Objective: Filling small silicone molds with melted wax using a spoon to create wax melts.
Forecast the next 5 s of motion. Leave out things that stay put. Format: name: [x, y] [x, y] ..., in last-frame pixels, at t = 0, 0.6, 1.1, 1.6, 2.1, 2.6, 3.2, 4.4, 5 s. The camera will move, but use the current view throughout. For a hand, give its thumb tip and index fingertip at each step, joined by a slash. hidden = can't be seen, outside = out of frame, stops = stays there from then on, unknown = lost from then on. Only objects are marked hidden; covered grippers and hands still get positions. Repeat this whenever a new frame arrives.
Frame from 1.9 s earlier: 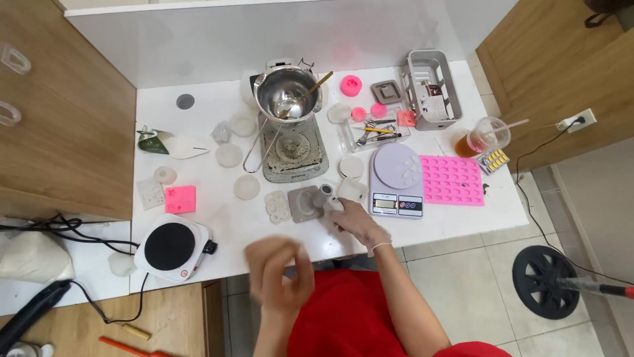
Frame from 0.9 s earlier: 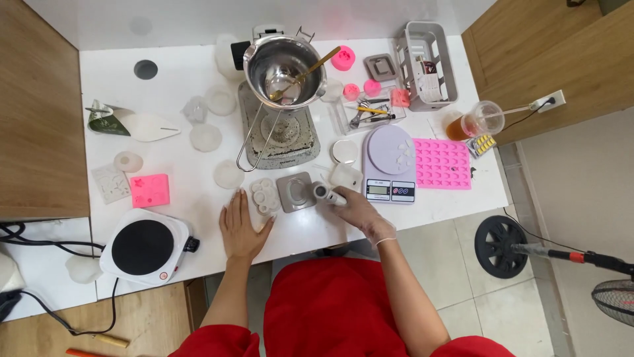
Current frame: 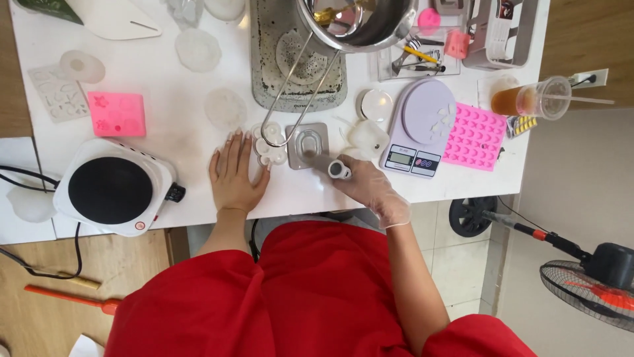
small grey handheld fan: [331, 168] [318, 164] [322, 170] [323, 167] [326, 166] [330, 158] stops
right hand: [331, 185]/[333, 171] [317, 179]/[319, 162] [320, 187]/[324, 171] [320, 184]/[323, 170] [320, 183]/[322, 166] [327, 175]/[330, 159] [329, 176]/[331, 157] [335, 175]/[342, 162] [331, 175]/[337, 168]

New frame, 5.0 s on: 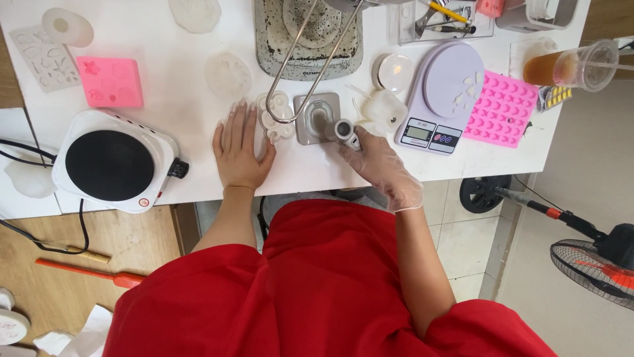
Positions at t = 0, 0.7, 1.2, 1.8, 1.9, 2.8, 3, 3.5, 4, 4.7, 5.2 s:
small grey handheld fan: [344, 133] [339, 135] [345, 127] [335, 130] [333, 133] [303, 127] [309, 136] [311, 128] stops
right hand: [340, 150]/[347, 142] [334, 153]/[342, 142] [340, 144]/[345, 129] [330, 147]/[338, 137] [327, 151]/[338, 142] [298, 141]/[308, 127] [309, 155]/[323, 145] [306, 150]/[324, 139] [306, 140]/[317, 122] [310, 144]/[325, 133] [305, 143]/[316, 128]

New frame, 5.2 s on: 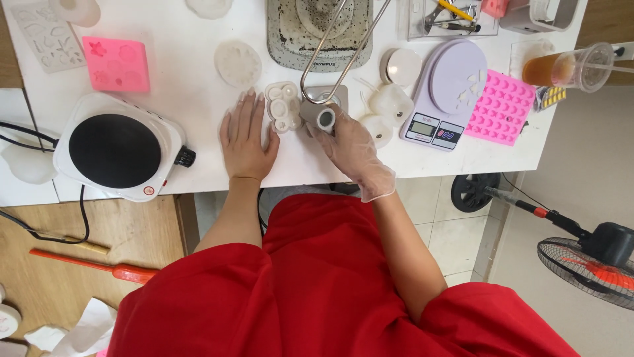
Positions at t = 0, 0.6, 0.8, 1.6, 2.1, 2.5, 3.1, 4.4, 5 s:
small grey handheld fan: [322, 117] [324, 119] [321, 120] [321, 125] [319, 136] [329, 119] [350, 142] [349, 142] [344, 148]
right hand: [312, 133]/[323, 118] [316, 136]/[328, 123] [317, 135]/[324, 118] [315, 141]/[325, 128] [316, 147]/[325, 133] [316, 127]/[321, 129] [367, 128]/[336, 128] [359, 134]/[340, 132] [345, 145]/[337, 133]

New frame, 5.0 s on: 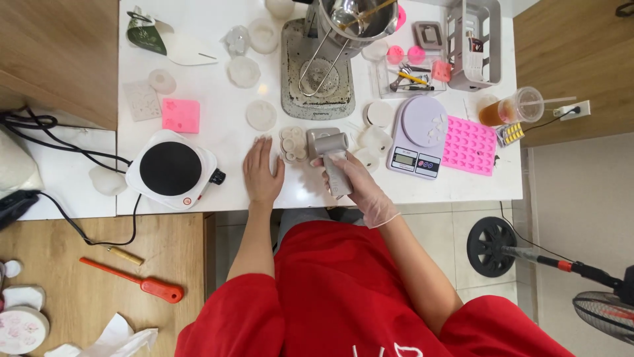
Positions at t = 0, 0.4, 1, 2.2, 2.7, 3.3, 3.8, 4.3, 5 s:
small grey handheld fan: [335, 162] [339, 161] [309, 201] hidden hidden hidden hidden hidden hidden
left hand: [280, 158]/[271, 138] [309, 142]/[294, 128] [288, 168]/[280, 172] unknown
right hand: [334, 157]/[329, 153] [323, 165]/[325, 160] [313, 221]/[309, 194] [338, 210]/[324, 193] [460, 178]/[456, 169] [436, 153]/[443, 149] [433, 147]/[438, 146] [433, 145]/[436, 145] [487, 152]/[483, 152]

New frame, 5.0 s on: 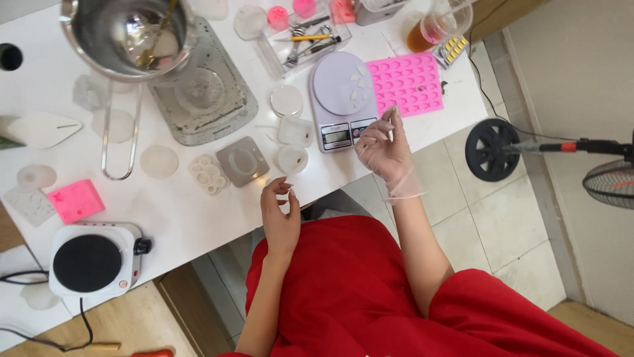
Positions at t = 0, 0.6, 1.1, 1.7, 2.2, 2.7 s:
gold long-handled spoon: [158, 35] [158, 35] [158, 35] outside [143, 4] [153, 4]
left hand: [291, 195]/[286, 179] [201, 226]/[183, 218] [173, 249]/[157, 242] [180, 181]/[170, 162] [168, 180]/[160, 157] [229, 193]/[229, 180]
right hand: [398, 108]/[394, 110] [226, 158]/[228, 161] [239, 152]/[239, 153] outside outside [353, 107]/[349, 103]

